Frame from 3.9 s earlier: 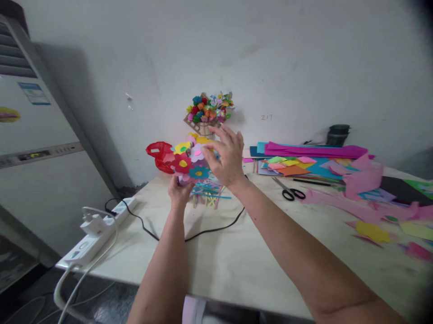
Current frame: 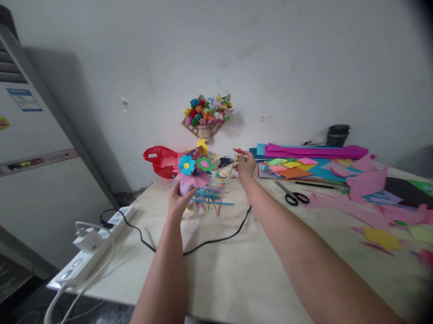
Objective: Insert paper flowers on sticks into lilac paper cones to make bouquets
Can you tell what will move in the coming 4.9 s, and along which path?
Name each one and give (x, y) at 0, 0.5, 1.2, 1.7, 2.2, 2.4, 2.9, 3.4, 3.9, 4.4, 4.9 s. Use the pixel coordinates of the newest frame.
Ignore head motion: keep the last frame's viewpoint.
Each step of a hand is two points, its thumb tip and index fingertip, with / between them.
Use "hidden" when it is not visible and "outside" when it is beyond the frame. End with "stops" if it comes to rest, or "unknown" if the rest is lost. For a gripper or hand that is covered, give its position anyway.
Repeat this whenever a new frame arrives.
paper flower bouquet in lilac cone: (192, 172) (200, 173) (201, 177) (204, 178) (204, 176) (204, 176) stops
red paper flower on a stick: (239, 153) (242, 160) (266, 145) (261, 146) (255, 147) (258, 144) (248, 147) (249, 149) (251, 149) (248, 149) (251, 147)
left hand: (196, 189)/(187, 181) (201, 189)/(190, 181) (201, 189)/(190, 183) (204, 190)/(194, 184) (204, 190)/(195, 183) (204, 191)/(195, 182) (203, 191)/(192, 183) (203, 188)/(193, 182) (203, 188)/(194, 181) stops
right hand: (242, 155)/(240, 151) (236, 164)/(245, 154) (251, 149)/(241, 160) (245, 147)/(234, 157) (239, 150)/(229, 158) (241, 147)/(229, 157) (226, 161)/(230, 166) (222, 163)/(228, 174) (224, 163)/(230, 174) (223, 165)/(226, 173) (226, 163)/(228, 166)

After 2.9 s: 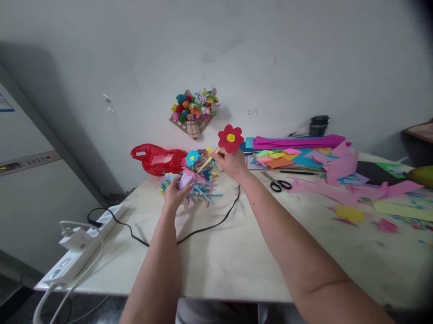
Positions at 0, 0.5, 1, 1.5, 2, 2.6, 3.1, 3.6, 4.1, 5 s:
red paper flower on a stick: (230, 139) (231, 141) (233, 140) (231, 141) (233, 138) (236, 138) (238, 139) (236, 141) (232, 146) (226, 153)
right hand: (210, 153)/(215, 158) (206, 155)/(213, 165) (208, 155)/(214, 165) (207, 157)/(211, 165) (211, 155)/(213, 159) (214, 154)/(213, 155) (217, 157)/(218, 160) (211, 158)/(212, 159) (211, 160)/(210, 153) (207, 162)/(207, 142)

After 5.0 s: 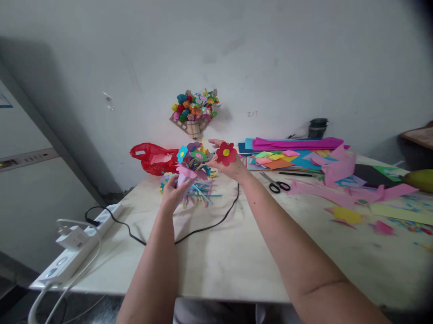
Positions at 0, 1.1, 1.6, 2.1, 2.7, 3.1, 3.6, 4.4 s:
red paper flower on a stick: (226, 153) (214, 157) (209, 158) (208, 161) (214, 158) (208, 161) (206, 167) (199, 185)
right hand: (206, 162)/(207, 143) (202, 164)/(209, 141) (200, 166)/(207, 159) (195, 168)/(193, 173) (196, 169)/(196, 171) (193, 171)/(194, 173) (191, 175)/(191, 177) (190, 183)/(188, 182)

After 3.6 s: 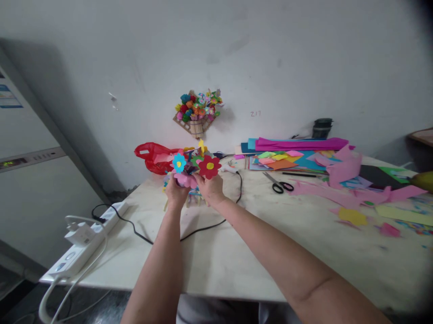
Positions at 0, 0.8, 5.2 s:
red paper flower on a stick: (210, 167) (202, 184) (205, 176)

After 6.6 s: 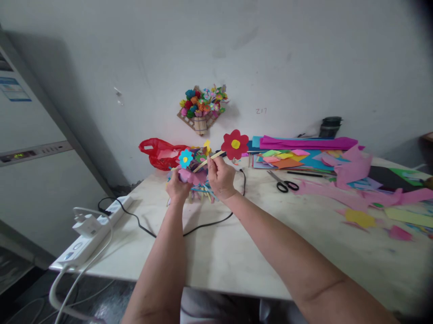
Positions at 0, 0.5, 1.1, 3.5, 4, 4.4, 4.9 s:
paper flower bouquet in lilac cone: (191, 169) (191, 168) (191, 168) (224, 143) (233, 153) (228, 158) (217, 154)
red paper flower on a stick: (235, 145) (235, 143) (229, 146) (203, 85) (185, 131) (212, 106) (235, 97)
right hand: (209, 158)/(208, 166) (209, 158)/(208, 165) (206, 160)/(206, 167) (235, 164)/(227, 151) (243, 172)/(238, 159) (242, 180)/(236, 172) (242, 180)/(232, 172)

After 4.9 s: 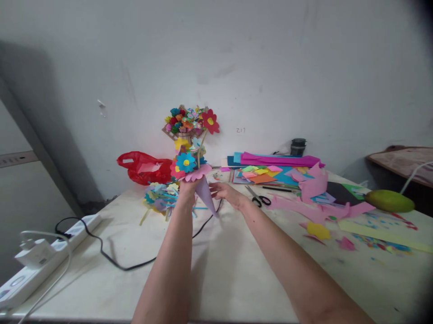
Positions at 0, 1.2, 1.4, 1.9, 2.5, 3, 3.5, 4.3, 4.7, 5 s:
paper flower bouquet in lilac cone: (194, 171) (198, 175) (201, 176) (201, 177) (201, 179) stops
red paper flower on a stick: (210, 121) (251, 156) (246, 153) (230, 166) (224, 168) (221, 172) (224, 169) (224, 171) (221, 175) (219, 177)
left hand: (203, 175)/(196, 170) (203, 182)/(200, 176) (206, 186)/(203, 181) (207, 187)/(203, 179) (207, 189)/(204, 180) (206, 189)/(204, 181) (204, 188)/(203, 179) (206, 186)/(207, 173) (204, 188)/(205, 176) (201, 190)/(203, 179)
right hand: (216, 197)/(208, 189) (223, 160)/(223, 170) (220, 161)/(223, 174) (212, 173)/(216, 184) (210, 177)/(211, 174) (207, 180)/(213, 182) (209, 175)/(208, 178) (207, 178)/(208, 182) unknown

